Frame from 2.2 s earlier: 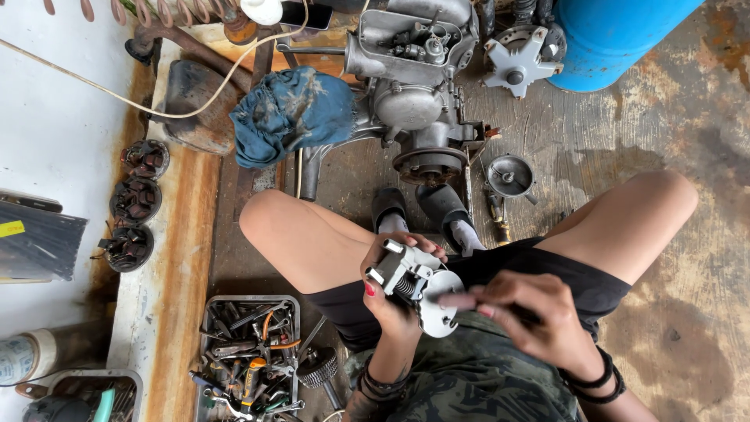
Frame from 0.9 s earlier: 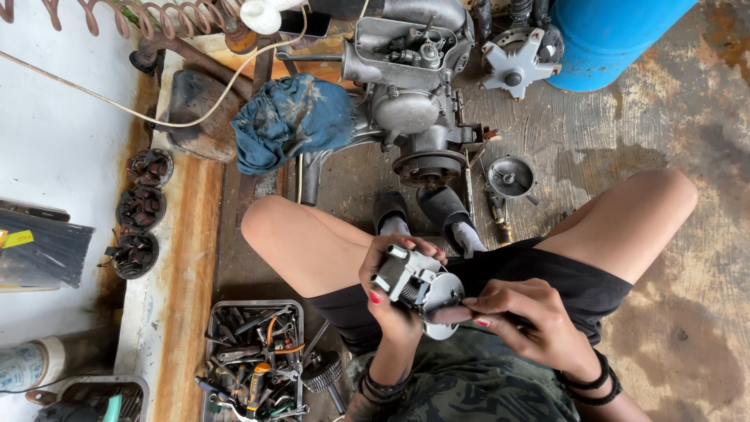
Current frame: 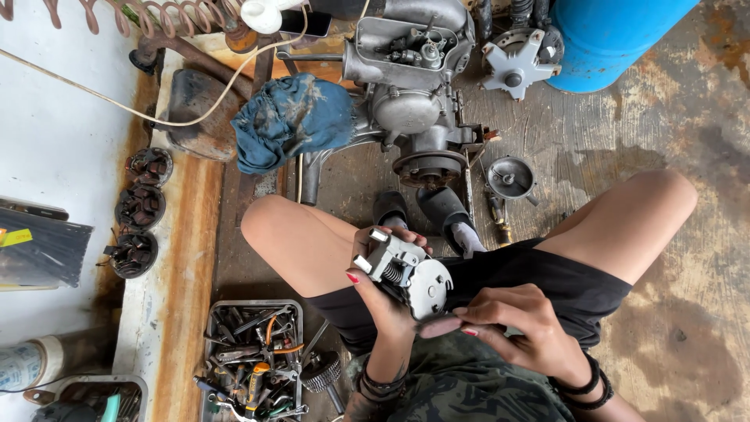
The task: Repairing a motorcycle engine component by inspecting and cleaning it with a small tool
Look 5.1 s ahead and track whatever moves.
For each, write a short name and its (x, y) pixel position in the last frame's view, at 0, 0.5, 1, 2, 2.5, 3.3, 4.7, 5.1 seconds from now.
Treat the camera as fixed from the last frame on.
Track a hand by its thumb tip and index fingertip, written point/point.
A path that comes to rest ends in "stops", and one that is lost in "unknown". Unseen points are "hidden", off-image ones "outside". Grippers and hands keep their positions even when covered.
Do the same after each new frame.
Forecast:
silver gear selector assembly: (407, 275) (418, 285) (421, 287) (420, 289) (420, 288) (419, 287) (394, 287) (395, 290)
flat reddish-brown abrasive stick: (457, 321) (471, 299) (477, 281) (468, 316) (475, 299) (465, 311) (479, 296) (478, 293)
left hand: (351, 275)/(387, 239) (372, 282)/(409, 245) (374, 285)/(410, 248) (370, 287)/(409, 250) (373, 290)/(411, 250) (370, 285)/(408, 249) (335, 288)/(377, 251) (336, 287)/(383, 256)
right hand: (463, 330)/(468, 322) (475, 306)/(482, 299) (482, 289)/(490, 282) (473, 325)/(476, 312) (477, 306)/(487, 297) (470, 320)/(474, 307) (484, 305)/(494, 299) (481, 301)/(491, 295)

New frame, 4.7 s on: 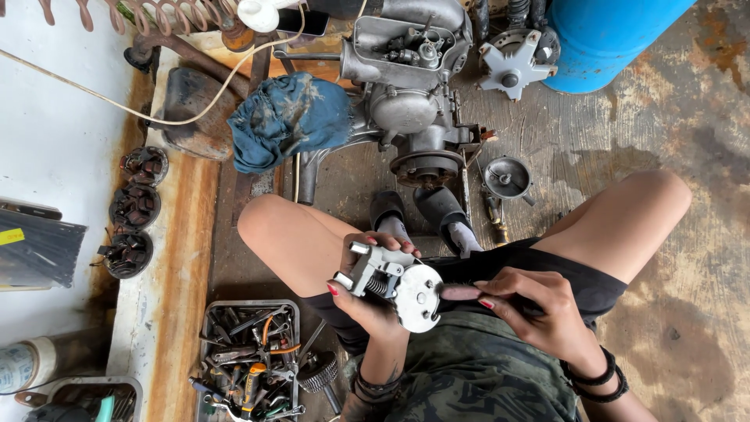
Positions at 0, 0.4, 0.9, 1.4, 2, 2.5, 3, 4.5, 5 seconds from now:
silver gear selector assembly: (391, 286) (393, 288) (391, 287) (387, 286) (388, 277) (397, 275) (401, 267) (393, 289) (388, 271)
flat reddish-brown abrasive stick: (476, 294) (475, 291) (472, 301) (471, 309) (467, 315) (458, 312) (464, 304) (455, 313) (452, 321)
left hand: (332, 286)/(374, 250) (334, 286)/(380, 255) (326, 287)/(374, 253) (323, 286)/(368, 250) (324, 261)/(371, 237) (336, 252)/(382, 232) (369, 237)/(410, 224) (340, 245)/(401, 249) (333, 243)/(384, 224)
right hand: (481, 303)/(491, 297) (478, 299)/(487, 293) (476, 310)/(482, 298) (475, 315)/(482, 310) (473, 320)/(481, 313) (470, 315)/(465, 306) (465, 314)/(468, 299) (461, 322)/(466, 316) (455, 329)/(461, 321)

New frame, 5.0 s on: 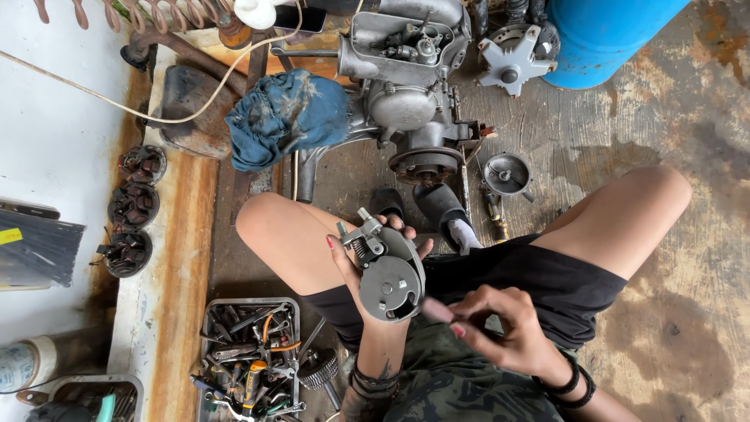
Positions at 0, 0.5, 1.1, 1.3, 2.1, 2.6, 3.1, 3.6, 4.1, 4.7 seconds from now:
silver gear selector assembly: (387, 268) (389, 264) (393, 258) (397, 256) (407, 249) (412, 248) (423, 249) (425, 253) (429, 255) (423, 253)
flat reddish-brown abrasive stick: (451, 319) (449, 322) (450, 310) (448, 306) (476, 268) (468, 264) (473, 264) (475, 279) (488, 271) (486, 269)
left hand: (331, 241)/(382, 222) (337, 237)/(388, 221) (338, 243)/(373, 216) (345, 243)/(372, 215) (374, 266)/(378, 232) (396, 263)/(391, 232) (413, 275)/(406, 237) (399, 281)/(400, 235) (395, 277)/(403, 233) (391, 276)/(398, 233)
right hand: (454, 326)/(460, 319) (452, 330)/(458, 322) (453, 320)/(461, 313) (449, 313)/(456, 306) (475, 277)/(483, 274) (471, 272)/(473, 261) (479, 267)/(480, 271) (475, 287)/(480, 281) (490, 279)/(492, 269) (489, 279)/(491, 271)

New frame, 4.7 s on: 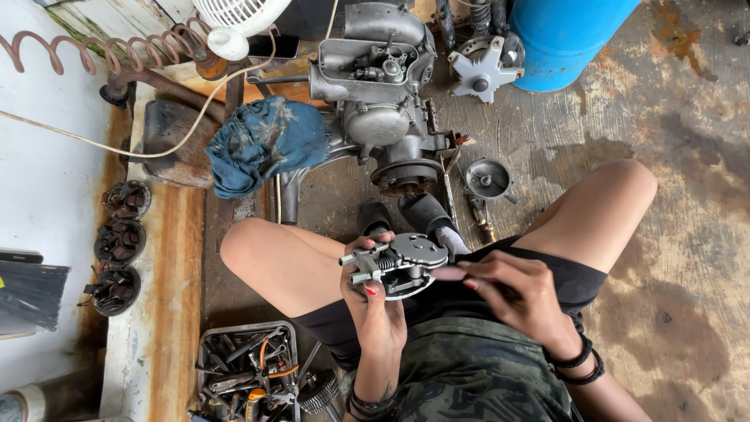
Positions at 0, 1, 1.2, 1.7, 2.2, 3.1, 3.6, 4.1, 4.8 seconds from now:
silver gear selector assembly: (397, 264) (388, 262) (385, 259) (427, 263) (448, 270) (459, 282) (455, 281) (455, 278) (384, 248)
flat reddish-brown abrasive stick: (463, 274) (494, 233) (539, 216) (480, 280) (508, 308) (529, 311) (519, 310) (523, 311) (456, 270)
left hand: (367, 290)/(373, 247) (342, 279)/(358, 242) (334, 267)/(354, 234) (377, 263)/(394, 228) (417, 260)/(425, 223) (431, 279)/(427, 233) (419, 268)/(418, 230) (419, 266)/(421, 230) (358, 283)/(358, 222)
right hand: (466, 284)/(468, 275) (495, 237)/(498, 240) (542, 224)/(541, 217) (440, 300)/(451, 238) (459, 314)/(482, 258) (470, 323)/(491, 264) (469, 322)/(491, 269) (462, 322)/(488, 270) (477, 272)/(454, 246)

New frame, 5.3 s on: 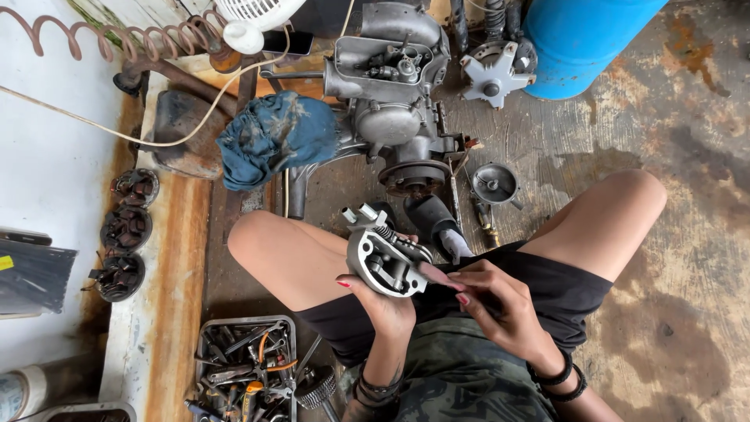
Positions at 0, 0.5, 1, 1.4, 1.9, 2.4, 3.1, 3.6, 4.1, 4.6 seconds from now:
silver gear selector assembly: (387, 253) (394, 257) (390, 255) (399, 268) (399, 268) (403, 268) (399, 266) (361, 261) (320, 206) (328, 184)
flat reddish-brown abrasive stick: (450, 282) (429, 298) (467, 309) (469, 354) (467, 381) (467, 351) (462, 343) (497, 179) (475, 136) (454, 155)
left hand: (340, 282)/(380, 229) (365, 286)/(374, 222) (357, 287)/(380, 231) (364, 301)/(384, 237) (363, 302)/(389, 242) (366, 299)/(395, 241) (370, 295)/(388, 236) (312, 275)/(362, 234) (273, 203)/(315, 169) (286, 177)/(332, 158)
right hand: (460, 296)/(455, 280) (442, 312)/(436, 298) (455, 323)/(471, 298) (462, 310)/(465, 293) (460, 321)/(449, 313) (459, 307)/(460, 290) (453, 310)/(449, 286) (488, 199)/(499, 180) (473, 129)/(474, 123) (452, 142)/(461, 141)

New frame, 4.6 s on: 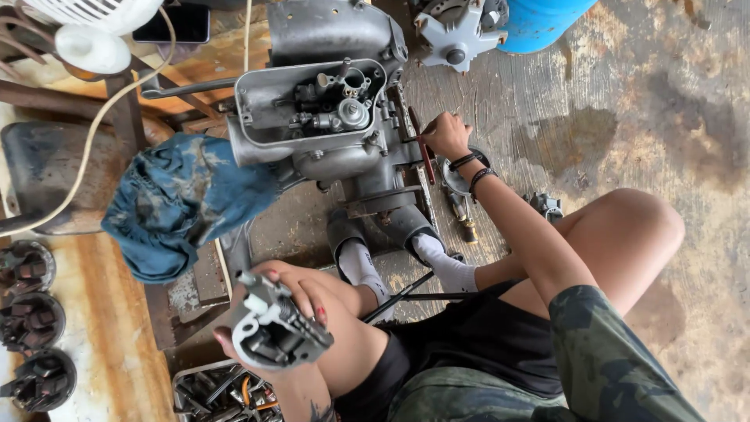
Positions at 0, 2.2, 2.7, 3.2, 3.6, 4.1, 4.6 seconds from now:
silver gear selector assembly: (279, 327) hidden hidden (281, 271) (286, 314) outside outside
metal file with yellow and black handle: (465, 222) (465, 222) (465, 222) (502, 209) (560, 174) (682, 366) (591, 353)
right hand: (420, 137)/(430, 136) (467, 232)/(476, 228) (472, 226)/(473, 225) (495, 204)/(490, 203) (545, 162)/(560, 167) outside/(721, 271) (672, 332)/(627, 315)

